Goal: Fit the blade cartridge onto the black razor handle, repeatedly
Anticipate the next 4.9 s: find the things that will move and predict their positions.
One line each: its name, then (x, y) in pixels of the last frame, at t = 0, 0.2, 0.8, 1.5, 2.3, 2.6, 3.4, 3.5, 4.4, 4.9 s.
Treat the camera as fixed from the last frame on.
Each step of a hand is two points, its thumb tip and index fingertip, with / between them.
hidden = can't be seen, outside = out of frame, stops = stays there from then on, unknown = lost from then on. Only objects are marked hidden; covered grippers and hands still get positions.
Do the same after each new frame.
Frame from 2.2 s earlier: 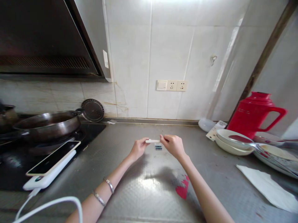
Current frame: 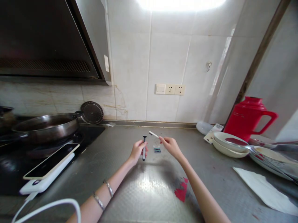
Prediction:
black razor handle: (144, 148) (144, 148) (145, 143) (147, 145) (145, 148) (143, 148) (147, 155) (147, 156) (145, 150) (143, 147)
white toothbrush: (160, 138) (158, 140) (156, 151) (154, 158) (160, 145) (160, 136) (158, 142) (156, 145) (165, 139) (164, 143)
left hand: (147, 142)/(147, 144) (147, 143)/(148, 145) (148, 143)/(149, 146) (150, 145)/(150, 149) (149, 142)/(148, 145) (147, 143)/(146, 146) (151, 149)/(149, 152) (151, 148)/(149, 152) (150, 143)/(149, 147) (147, 140)/(146, 144)
right hand: (160, 137)/(161, 145) (157, 140)/(159, 147) (155, 146)/(153, 147) (152, 153)/(153, 158) (158, 144)/(155, 146) (158, 134)/(160, 141) (155, 140)/(159, 148) (155, 141)/(158, 149) (162, 137)/(161, 142) (159, 138)/(158, 143)

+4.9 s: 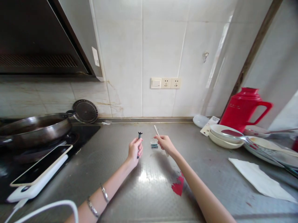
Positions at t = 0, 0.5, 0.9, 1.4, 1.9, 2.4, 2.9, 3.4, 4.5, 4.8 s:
black razor handle: (139, 145) (137, 144) (137, 143) (137, 144) (138, 143) (140, 143) (141, 144) (141, 145) (146, 146) (146, 146)
white toothbrush: (161, 139) (154, 149) (151, 156) stops
green and black blade cartridge: (154, 145) (154, 145) (154, 145) (154, 145) (154, 145) (154, 145) (153, 145) (153, 144) (149, 135) (148, 135)
left hand: (143, 138)/(142, 141) (141, 137)/(140, 140) (141, 137)/(140, 140) (141, 138)/(140, 141) (142, 138)/(142, 140) (143, 139)/(144, 137) (144, 140)/(145, 138) (144, 140)/(145, 138) (149, 145)/(148, 142) (149, 145)/(148, 143)
right hand: (155, 134)/(154, 139) (152, 143)/(152, 149) (151, 149)/(152, 151) (149, 146)/(153, 151) (157, 140)/(156, 141) (155, 143)/(153, 145) (155, 144)/(154, 146) (155, 143)/(154, 146) (152, 135)/(151, 134) (151, 136)/(150, 134)

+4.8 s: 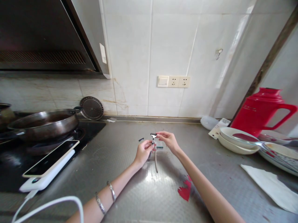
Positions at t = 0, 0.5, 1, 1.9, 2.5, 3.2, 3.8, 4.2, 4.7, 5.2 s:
green and black blade cartridge: (154, 134) (154, 134) (153, 135) (152, 132) (146, 128) (148, 142) stops
green and black blade cartridge: (142, 139) (142, 139) (142, 139) (142, 139) (142, 139) (142, 139) (142, 139) (141, 139) (141, 136) (150, 142)
left hand: (155, 146)/(154, 143) (155, 145)/(154, 143) (155, 146)/(155, 143) (153, 141)/(154, 140) (148, 137)/(151, 135) (135, 132)/(137, 133) (140, 135)/(139, 136) (141, 141)/(141, 141) (138, 136)/(140, 138) (146, 139)/(147, 142)
right hand: (157, 136)/(156, 134) (157, 136)/(156, 135) (157, 136)/(156, 135) (157, 135)/(155, 131) (150, 142)/(150, 148) (151, 150)/(154, 153) (160, 140)/(161, 145) (165, 138)/(165, 142) (163, 137)/(162, 137) (154, 144)/(153, 141)

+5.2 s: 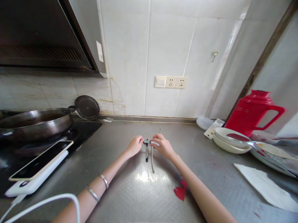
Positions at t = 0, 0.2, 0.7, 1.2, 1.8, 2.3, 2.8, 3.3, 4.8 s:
black razor handle: (147, 152) (147, 152) (147, 152) (147, 152) (147, 151) (148, 149) (151, 143) (182, 147) (198, 160)
white toothbrush: (152, 158) (152, 158) (152, 158) (152, 158) (152, 158) (152, 158) (152, 158) (152, 156) (194, 148)
green and black blade cartridge: (146, 140) (146, 140) (146, 140) (146, 140) (146, 142) (147, 141) (150, 134) (175, 136) (185, 144)
green and black blade cartridge: (147, 142) (147, 143) (154, 139) (155, 145) (156, 145) (156, 145) (156, 145) (156, 145) hidden
clear plastic cartridge case: (156, 145) (156, 145) (156, 145) (156, 145) (156, 145) (156, 145) (156, 145) (156, 145) (162, 148)
left hand: (143, 139)/(144, 142) (143, 139)/(145, 143) (144, 139)/(144, 140) (144, 141)/(143, 144) (150, 151)/(145, 154) (149, 152)/(146, 156) (152, 147)/(149, 151) (156, 154)/(152, 156) (164, 151)/(162, 149)
right hand: (151, 145)/(149, 142) (151, 145)/(149, 142) (157, 140)/(156, 140) (159, 145)/(158, 145) (160, 142)/(159, 142) (160, 140)/(159, 142) (152, 139)/(152, 142) (178, 142)/(178, 144) (190, 143)/(190, 150)

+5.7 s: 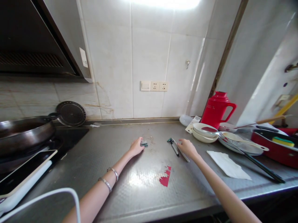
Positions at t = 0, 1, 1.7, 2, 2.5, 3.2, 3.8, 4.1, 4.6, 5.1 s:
green and black blade cartridge: (145, 144) (171, 143) (182, 146) stops
clear plastic cartridge case: (144, 144) (171, 144) (182, 146) stops
left hand: (143, 147)/(143, 140) (157, 157)/(155, 140) (149, 154)/(148, 144) (142, 149)/(142, 142) (118, 146)/(118, 142) (118, 147)/(118, 143) stops
right hand: (179, 144)/(179, 141) (175, 149)/(171, 141) (186, 150)/(182, 142) (182, 142)/(180, 138) (160, 141)/(159, 138) (156, 147)/(155, 145) stops

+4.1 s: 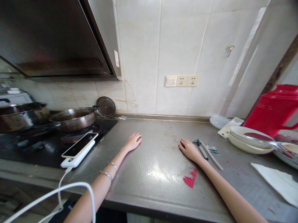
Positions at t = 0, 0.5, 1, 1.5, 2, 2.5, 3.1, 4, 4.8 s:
black razor handle: (202, 151) (202, 151) (202, 151) (202, 151) (203, 150) (189, 140) (166, 139) (154, 141) (154, 141)
green and black blade cartridge: (195, 141) (195, 141) (195, 141) (195, 141) (196, 141) (183, 131) (162, 132) (153, 134) (153, 134)
left hand: (141, 139)/(142, 136) (141, 139)/(142, 136) (141, 139)/(142, 136) (141, 139)/(141, 136) (141, 139)/(142, 136) (149, 135)/(149, 138) (169, 141)/(163, 146) (155, 140)/(153, 143) (155, 139)/(151, 144)
right hand: (179, 144)/(178, 144) (179, 145)/(178, 143) (180, 145)/(179, 142) (203, 152)/(206, 157) (204, 154)/(206, 156) (188, 146)/(192, 152) (167, 146)/(169, 149) (173, 141)/(176, 150) (206, 146)/(208, 150)

